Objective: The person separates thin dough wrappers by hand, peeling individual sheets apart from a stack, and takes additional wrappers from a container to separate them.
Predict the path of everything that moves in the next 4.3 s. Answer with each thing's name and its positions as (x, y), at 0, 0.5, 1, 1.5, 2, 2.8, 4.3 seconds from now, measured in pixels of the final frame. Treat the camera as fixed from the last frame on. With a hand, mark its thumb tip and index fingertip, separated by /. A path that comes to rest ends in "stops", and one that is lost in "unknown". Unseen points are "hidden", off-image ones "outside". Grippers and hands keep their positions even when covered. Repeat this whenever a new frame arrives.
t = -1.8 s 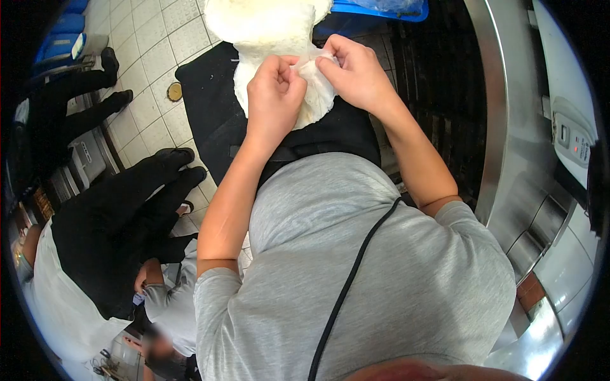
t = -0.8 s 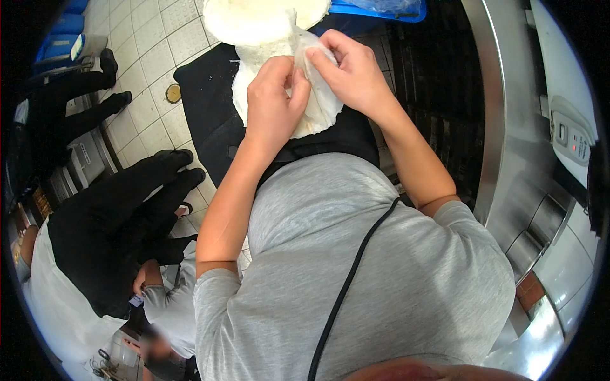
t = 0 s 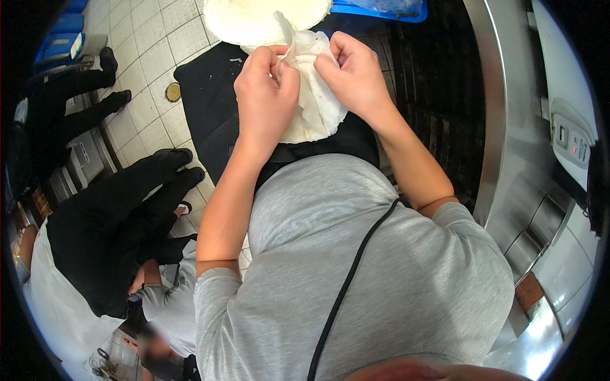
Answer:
left hand: (288, 61)/(283, 61) (293, 71)/(287, 63) (292, 57)/(281, 60) (298, 63)/(290, 65) (306, 55)/(292, 68) (288, 64)/(280, 70) (286, 41)/(280, 49)
right hand: (319, 59)/(333, 64) (325, 49)/(328, 42) (314, 58)/(329, 59) (313, 59)/(323, 52) (307, 57)/(324, 53) (321, 43)/(338, 49) (312, 43)/(318, 23)

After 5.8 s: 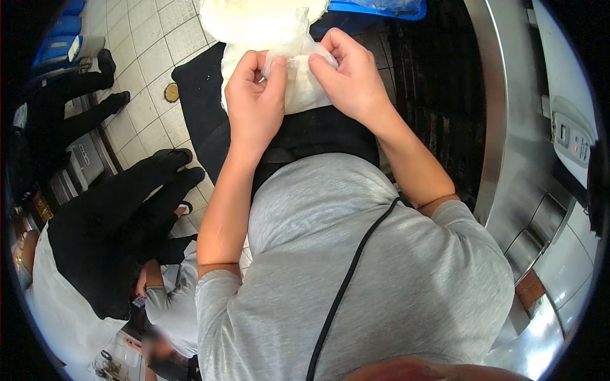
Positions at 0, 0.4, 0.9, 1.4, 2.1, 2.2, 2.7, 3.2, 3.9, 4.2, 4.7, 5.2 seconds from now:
thin stack of white dough wrappers: (297, 76) (293, 80) (305, 83) (303, 87) (298, 80) (301, 85) (307, 87) (307, 83) (314, 94) (314, 96) (317, 91) (315, 77)
left hand: (283, 61)/(278, 72) (287, 55)/(276, 59) (290, 62)/(281, 68) (288, 58)/(278, 59) (280, 61)/(273, 60) (282, 60)/(275, 58) (288, 58)/(281, 60) (289, 67)/(282, 61) (292, 64)/(282, 64) (294, 64)/(288, 58) (295, 72)/(293, 59) (292, 72)/(290, 57)
right hand: (309, 57)/(321, 60) (306, 61)/(316, 62) (300, 52)/(308, 53) (304, 59)/(317, 55) (296, 47)/(314, 49) (294, 50)/(312, 50) (293, 59)/(299, 40) (300, 44)/(325, 49) (298, 60)/(305, 38) (300, 50)/(307, 38) (306, 43)/(309, 32) (310, 33)/(318, 24)

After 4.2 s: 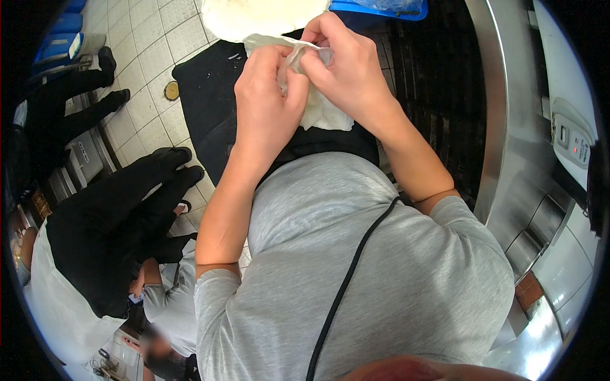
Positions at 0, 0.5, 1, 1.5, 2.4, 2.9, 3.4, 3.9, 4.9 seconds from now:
thin stack of white dough wrappers: (315, 95) (318, 90) (316, 77) (318, 84) (302, 84) (313, 94) (309, 92) (305, 85) (315, 91)
left hand: (296, 64)/(290, 57) (297, 71)/(295, 59) (293, 72)/(292, 57) (302, 64)/(297, 69) (284, 58)/(275, 60) (292, 66)/(282, 66) (292, 59)/(284, 65) (278, 58)/(275, 59) (298, 57)/(289, 62)
right hand: (302, 50)/(309, 38) (308, 42)/(311, 32) (312, 33)/(320, 24) (302, 59)/(317, 16) (296, 50)/(304, 34) (294, 58)/(293, 35) (299, 49)/(308, 40) (293, 45)/(301, 35) (302, 49)/(312, 39)

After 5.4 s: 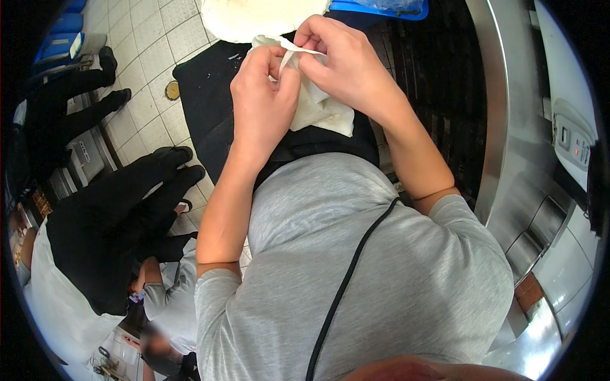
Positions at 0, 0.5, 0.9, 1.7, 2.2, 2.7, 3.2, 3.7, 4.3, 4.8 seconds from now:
thin stack of white dough wrappers: (311, 95) (307, 87) (303, 84) (306, 92) (297, 88) (294, 89) (289, 86) (287, 87) (287, 74) (283, 79)
single translucent dough wrapper: hidden hidden hidden hidden hidden hidden hidden hidden (229, 75) (251, 58)
left hand: (288, 65)/(282, 63) (286, 68)/(282, 63) (281, 59)/(272, 64) (283, 62)/(275, 49) (284, 66)/(269, 59) (267, 57)/(256, 56) (259, 58)/(244, 68) (266, 52)/(248, 62) (198, 52)/(193, 69) (269, 62)/(259, 49)
right hand: (304, 55)/(307, 42) (304, 45)/(315, 43) (299, 47)/(310, 38) (289, 54)/(294, 45) (287, 62)/(285, 48) (287, 56)/(289, 43) (278, 48)/(287, 38) (281, 55)/(283, 45) (288, 47)/(296, 40) (277, 52)/(284, 42)

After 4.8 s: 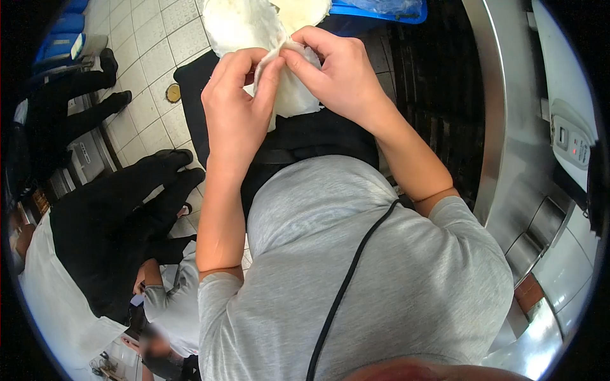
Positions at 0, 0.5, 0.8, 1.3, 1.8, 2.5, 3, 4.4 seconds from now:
thin stack of white dough wrappers: (291, 84) (294, 89) (300, 93) (298, 88) (309, 89) (308, 52) (294, 50) (287, 79)
single translucent dough wrapper: (259, 62) (264, 70) (275, 68) (264, 73) (273, 73) (256, 64) (204, 70) (138, 110)
left hand: (277, 66)/(267, 54) (278, 59)/(269, 54) (282, 66)/(276, 69) (273, 62)/(266, 63) (290, 61)/(284, 51) (233, 51)/(226, 62) (153, 72)/(149, 83) (78, 115)/(80, 119)
right hand: (285, 57)/(292, 47) (295, 62)/(298, 54) (300, 63)/(303, 57) (298, 63)/(304, 58) (308, 64)/(317, 56) (331, 22)/(337, 31) (328, 17)/(334, 21) (332, 59)/(344, 50)

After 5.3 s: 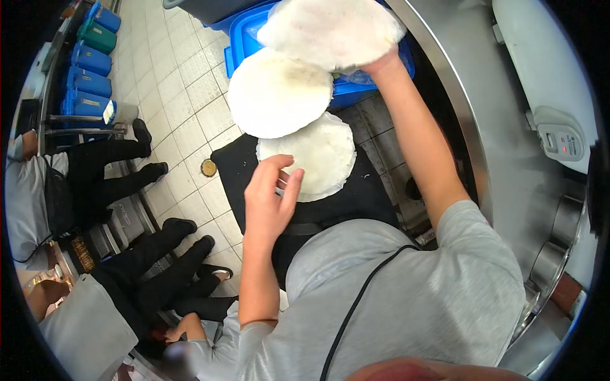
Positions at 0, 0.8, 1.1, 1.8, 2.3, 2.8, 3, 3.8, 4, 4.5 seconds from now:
thin stack of white dough wrappers: (310, 157) (310, 157) (310, 157) (313, 160) (326, 174) (321, 177) (321, 177) (324, 185) (318, 201) (315, 197)
single translucent dough wrapper: (331, 30) (346, 83) (346, 83) (346, 83) (346, 83) (346, 83) (346, 83) (346, 83) hidden hidden
left hand: (297, 171)/(288, 162) (327, 187)/(318, 170) (323, 188)/(319, 173) (318, 182)/(315, 177) (320, 172)/(319, 172) (323, 176)/(316, 174) (303, 162)/(298, 165) (312, 169)/(300, 161) (301, 185)/(291, 181) (293, 172)/(286, 179)
right hand: (369, 11)/(332, 4) (347, 61)/(344, 67) (345, 126)/(357, 135) (345, 138)/(347, 135) (344, 166)/(342, 165) (329, 169)/(330, 165) (334, 166)/(339, 160) (325, 170)/(319, 157) (320, 193)/(307, 180) (308, 173)/(314, 169)

